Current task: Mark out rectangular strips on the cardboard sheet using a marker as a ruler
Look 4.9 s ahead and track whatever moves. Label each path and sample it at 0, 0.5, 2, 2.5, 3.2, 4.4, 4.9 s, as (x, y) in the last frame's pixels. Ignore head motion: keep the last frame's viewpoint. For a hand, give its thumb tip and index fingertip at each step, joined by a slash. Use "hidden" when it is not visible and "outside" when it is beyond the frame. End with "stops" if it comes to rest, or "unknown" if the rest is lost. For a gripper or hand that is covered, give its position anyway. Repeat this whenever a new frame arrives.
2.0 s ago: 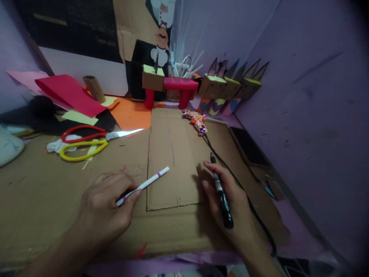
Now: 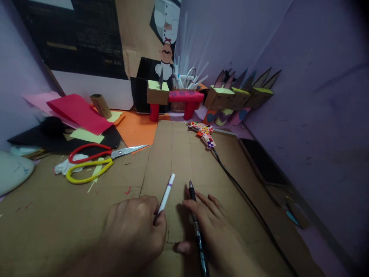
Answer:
white marker with purple bands: (165, 199) (160, 207) (164, 203) stops
black pen: (197, 229) (197, 243) (183, 248) (179, 244) (189, 245) hidden hidden
left hand: (155, 210)/(152, 223) (157, 207)/(152, 218) (164, 209)/(168, 185) (159, 221)/(168, 188) (160, 226)/(170, 190) (158, 222)/(170, 189) (158, 225)/(173, 192)
right hand: (174, 245)/(182, 207) (183, 234)/(181, 224) (163, 235)/(169, 225) (169, 231)/(170, 224) (180, 235)/(175, 227) unknown

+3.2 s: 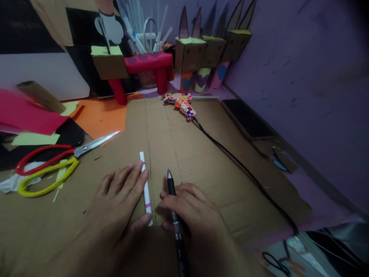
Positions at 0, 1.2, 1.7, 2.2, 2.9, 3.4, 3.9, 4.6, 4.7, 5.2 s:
black pen: (176, 223) hidden hidden hidden (195, 214) stops

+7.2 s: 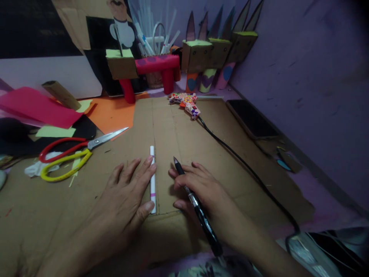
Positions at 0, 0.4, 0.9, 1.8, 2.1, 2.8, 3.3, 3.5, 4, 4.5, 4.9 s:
black pen: (196, 205) (196, 205) (196, 205) (208, 128) (185, 138) (174, 140) (175, 142) (191, 138) (195, 145) (183, 140) (183, 142)
right hand: (174, 201)/(174, 194) (175, 201)/(174, 195) (175, 201)/(174, 195) (170, 123)/(166, 133) (163, 130)/(159, 134) (153, 135)/(151, 139) (155, 137)/(150, 137) (163, 132)/(158, 134) (168, 144)/(171, 149) (162, 139)/(164, 144) (162, 141)/(165, 146)

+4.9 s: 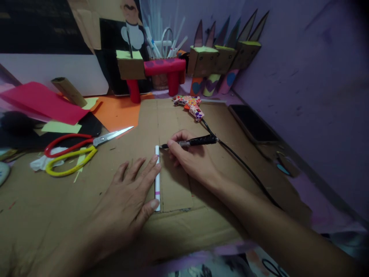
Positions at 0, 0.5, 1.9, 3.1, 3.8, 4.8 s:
white marker with purple bands: (157, 178) (158, 178) (157, 178) (147, 174) (142, 172) (153, 161)
black pen: (189, 142) (189, 146) (200, 186) (233, 173) (187, 168) (178, 174)
small cardboard sheet: (161, 152) (161, 152) (161, 152) (161, 152) (159, 157) (157, 168)
left hand: (155, 196)/(162, 167) (154, 197)/(162, 167) (155, 198)/(160, 166) (145, 191)/(157, 167) (137, 182)/(141, 170) (150, 170)/(156, 167)
right hand: (168, 141)/(170, 145) (168, 144)/(170, 149) (171, 181)/(173, 186) (198, 156)/(193, 149) (177, 162)/(169, 160) (158, 180)/(159, 164)

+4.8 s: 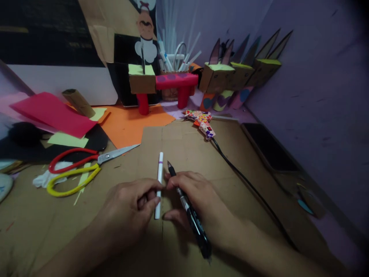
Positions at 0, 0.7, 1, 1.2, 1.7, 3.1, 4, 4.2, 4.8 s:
black pen: (188, 209) (183, 207) (183, 208) (181, 209) (177, 209) (194, 195) (199, 136) (193, 138) (179, 147)
left hand: (156, 196)/(162, 192) (158, 219)/(166, 187) (155, 217)/(164, 178) (157, 216)/(164, 180) (157, 207)/(165, 175) stops
right hand: (165, 213)/(167, 194) (163, 210)/(165, 193) (162, 206)/(165, 193) (160, 207)/(162, 190) (160, 213)/(160, 187) (182, 186)/(177, 176) (182, 131)/(181, 136) (176, 135)/(174, 143) (166, 141)/(160, 141)

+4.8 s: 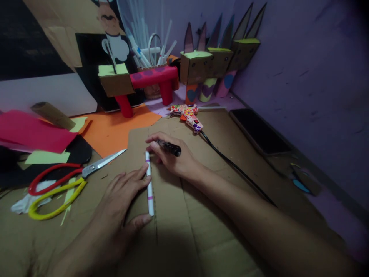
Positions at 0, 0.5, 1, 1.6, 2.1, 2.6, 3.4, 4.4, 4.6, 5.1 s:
black pen: (165, 146) (164, 146) (190, 138) (181, 143) (174, 143) (174, 147) (180, 159) (188, 183) (190, 191) (196, 210)
right hand: (150, 143)/(145, 143) (150, 145)/(145, 145) (164, 134)/(163, 148) (161, 141)/(161, 149) (156, 144)/(155, 148) (157, 148)/(156, 154) (159, 162)/(156, 167) (163, 186)/(160, 191) (163, 192)/(160, 199) (164, 209)/(162, 216)

